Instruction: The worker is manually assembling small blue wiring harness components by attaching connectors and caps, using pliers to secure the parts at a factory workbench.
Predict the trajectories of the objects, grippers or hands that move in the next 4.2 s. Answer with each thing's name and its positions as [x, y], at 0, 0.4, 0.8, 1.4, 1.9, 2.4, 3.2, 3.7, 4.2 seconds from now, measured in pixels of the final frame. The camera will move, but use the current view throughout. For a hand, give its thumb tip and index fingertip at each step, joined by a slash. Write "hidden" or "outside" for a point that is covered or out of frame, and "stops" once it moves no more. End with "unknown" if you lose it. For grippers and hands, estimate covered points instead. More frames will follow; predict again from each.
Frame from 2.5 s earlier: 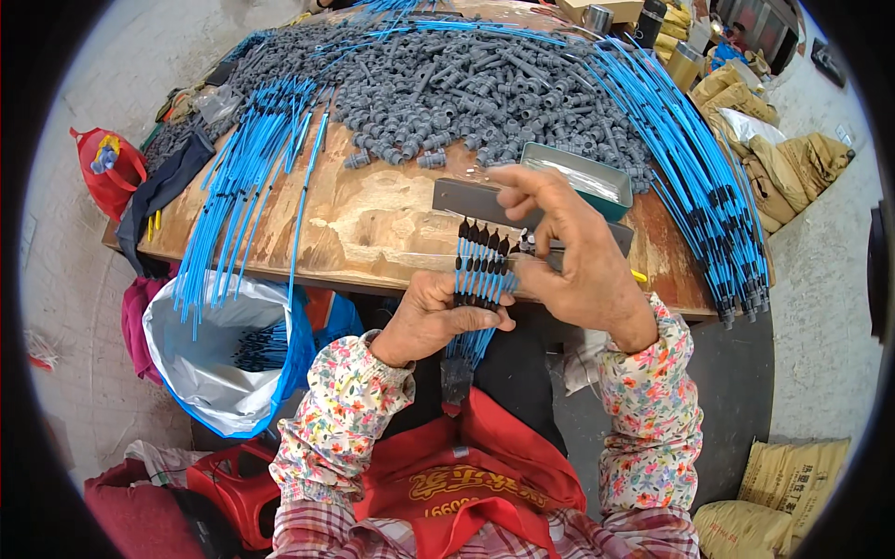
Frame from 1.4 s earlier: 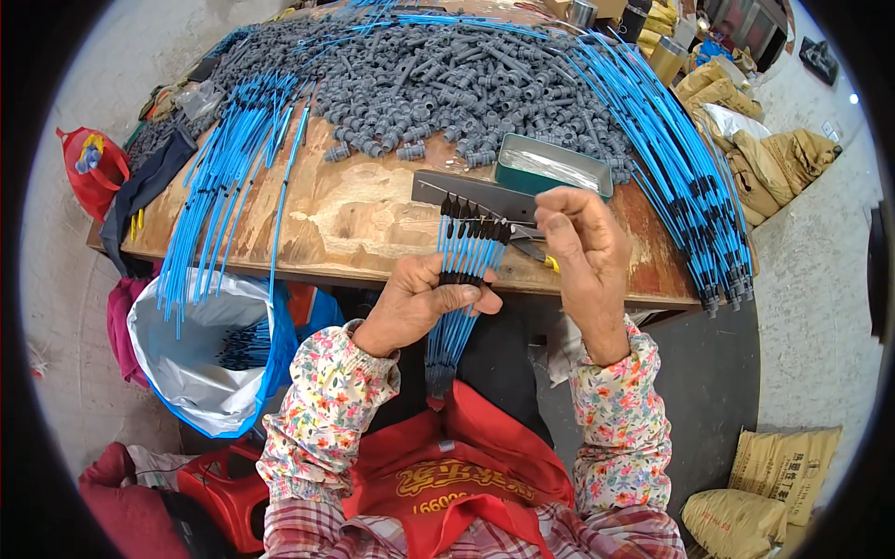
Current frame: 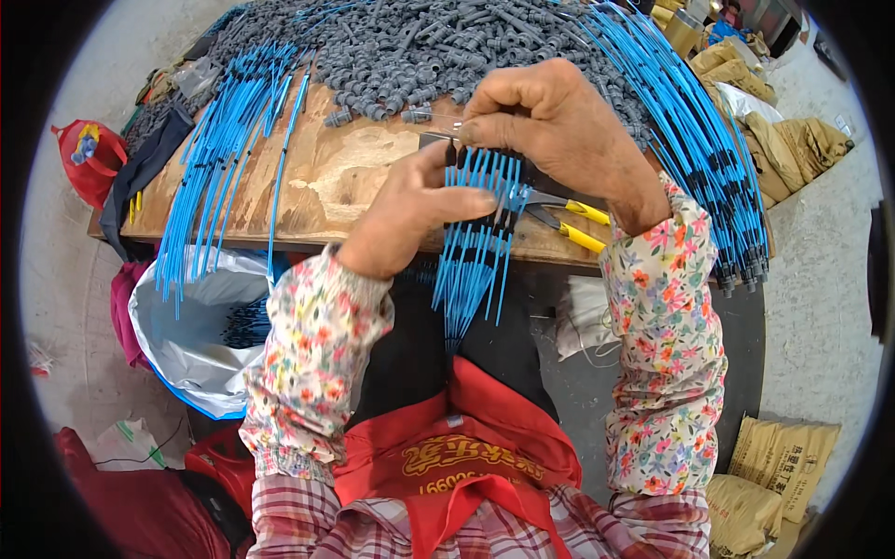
bundle of blue ribs with black tips: [475, 231] [498, 283] [511, 314] [501, 326] [526, 363] [532, 343] [485, 393] [438, 469] [437, 466]
thin metal wire: [450, 136] [482, 133] hidden hidden hidden hidden hidden hidden hidden
left hand: [490, 197]/[490, 155] [517, 222]/[528, 198] [561, 258]/[572, 220] [497, 253]/[539, 234] [434, 302]/[552, 347] [477, 404]/[531, 366] [415, 299]/[499, 317] [450, 422]/[478, 395] [448, 422]/[477, 393]
right hand: [470, 131]/[479, 126] [524, 153]/[562, 118] [480, 333]/[529, 259] [470, 301]/[473, 272] [533, 297]/[544, 247] [578, 226]/[580, 180] [440, 420]/[436, 397] [440, 491]/[416, 479] [469, 361]/[459, 354]

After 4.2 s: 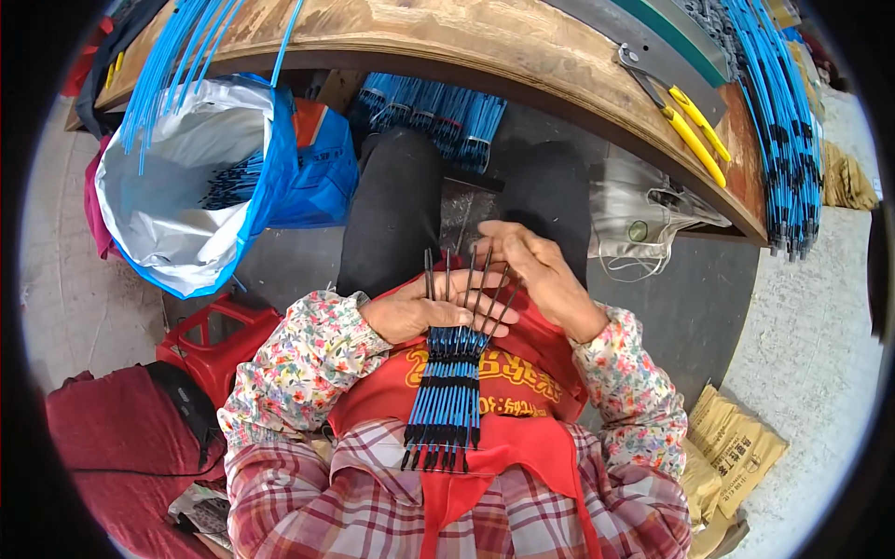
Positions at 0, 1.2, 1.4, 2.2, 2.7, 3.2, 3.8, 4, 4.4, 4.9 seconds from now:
thin metal wire: hidden hidden hidden hidden [639, 36] [495, 262] [484, 259] stops
left hand: [473, 315]/[507, 281] [474, 301]/[481, 287] [472, 298]/[479, 285] [475, 301]/[482, 284] [474, 299]/[480, 283] [471, 307]/[479, 291] [471, 307]/[481, 290] [474, 308]/[482, 290] [471, 310]/[481, 295] [473, 310]/[485, 298]
right hand: [507, 240]/[491, 229] [525, 199]/[519, 173] [661, 92]/[653, 72] [667, 18]/[666, 24] [668, 51]/[661, 39] [516, 270]/[509, 260] [504, 267]/[498, 258] [504, 266]/[498, 257] [511, 266]/[504, 257] [504, 257]/[490, 245]

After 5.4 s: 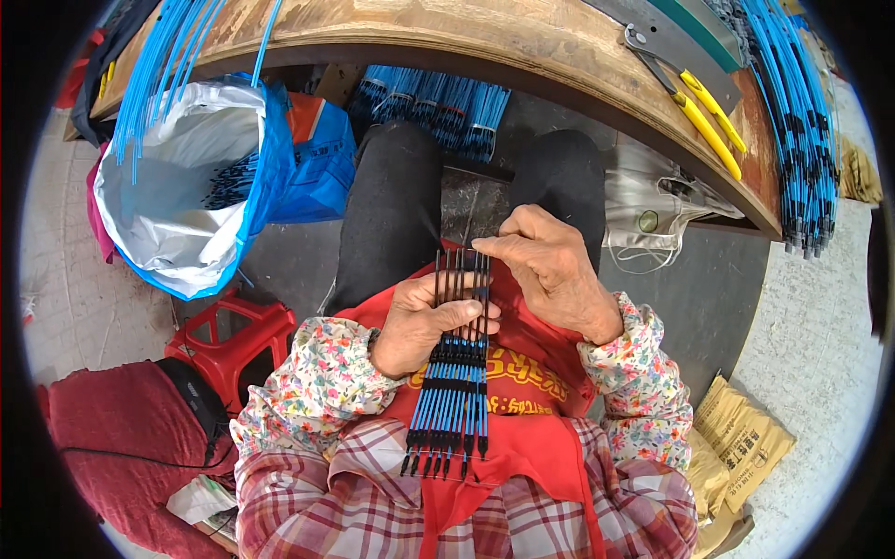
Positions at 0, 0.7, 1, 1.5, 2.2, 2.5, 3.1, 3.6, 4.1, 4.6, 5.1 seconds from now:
bundle of blue ribs with black tips: [454, 372] [454, 372] [454, 371] [453, 371] [454, 369] [458, 369] [451, 369] [461, 366] [474, 359] [525, 224] [525, 204]
thin metal wire: hidden hidden hidden hidden hidden hidden hidden hidden hidden [525, 145] [532, 119]
thin metal wire: [481, 250] [479, 252] [477, 252] [469, 250] [468, 249] [455, 249] [433, 250] hidden hidden hidden hidden
left hand: [472, 302]/[485, 281] [458, 284]/[488, 277] [451, 279]/[486, 276] [466, 289]/[486, 290] [483, 297]/[489, 305] [486, 300]/[493, 306] [449, 326]/[455, 291] [458, 448]/[505, 427] [490, 398]/[512, 381] [564, 223]/[573, 202] [567, 182]/[567, 168]
right hand: [510, 254]/[487, 243] [496, 257]/[475, 245] [492, 250]/[474, 242] [489, 251]/[464, 226] [513, 255]/[510, 247] [502, 252]/[502, 244] [438, 260]/[449, 254] [450, 283]/[465, 291] [522, 229]/[505, 226] [577, 196]/[575, 170] [581, 161]/[585, 156]

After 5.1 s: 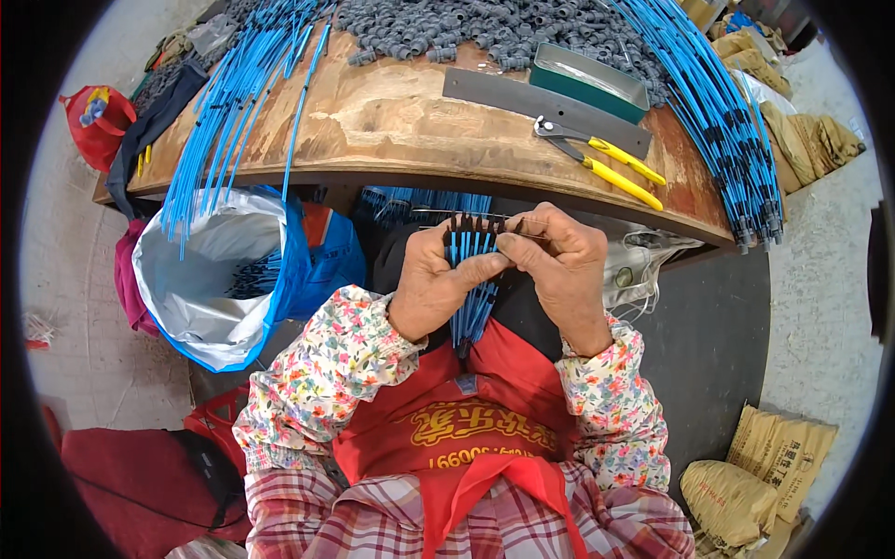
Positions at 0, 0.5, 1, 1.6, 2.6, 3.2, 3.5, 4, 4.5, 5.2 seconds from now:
thin metal wire: [468, 214] [473, 212] [467, 211] [455, 212] [486, 227] [479, 220] [468, 207] [462, 211] stops
gray plastic cap connector: hidden hidden hidden hidden [435, 57] [493, 67] [555, 169] [536, 213] [519, 219] [517, 223]
left hand: [500, 253]/[501, 244] [499, 254]/[501, 248] [499, 252]/[501, 244] [493, 250]/[500, 244] [501, 258]/[505, 253] [498, 255]/[504, 251] [495, 247]/[499, 243] [496, 249]/[502, 245] [496, 253]/[503, 248] [502, 262]/[509, 221]
right hand: [506, 236]/[510, 232] [522, 242]/[523, 238] [520, 228]/[521, 237] [504, 224]/[504, 218] [445, 55]/[445, 56] [496, 58]/[495, 54] [573, 143]/[563, 143] [547, 196]/[534, 192] [527, 203]/[510, 196] [523, 210]/[513, 198]

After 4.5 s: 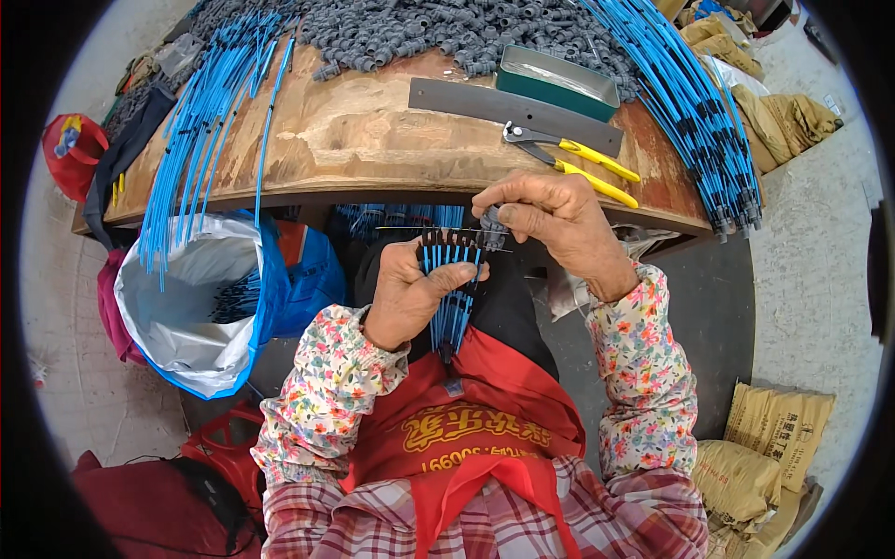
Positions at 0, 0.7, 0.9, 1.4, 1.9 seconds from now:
gray plastic cap connector: [492, 229] [490, 234] [484, 235] [470, 217] [467, 214]
left hand: [472, 264]/[478, 258] [478, 273]/[482, 231] [475, 273]/[482, 229] [459, 260]/[457, 215] [458, 257]/[453, 213]
right hand: [499, 212]/[481, 206] [495, 220]/[484, 209] [489, 223]/[479, 212] [478, 268]/[484, 258] [458, 265]/[472, 266]

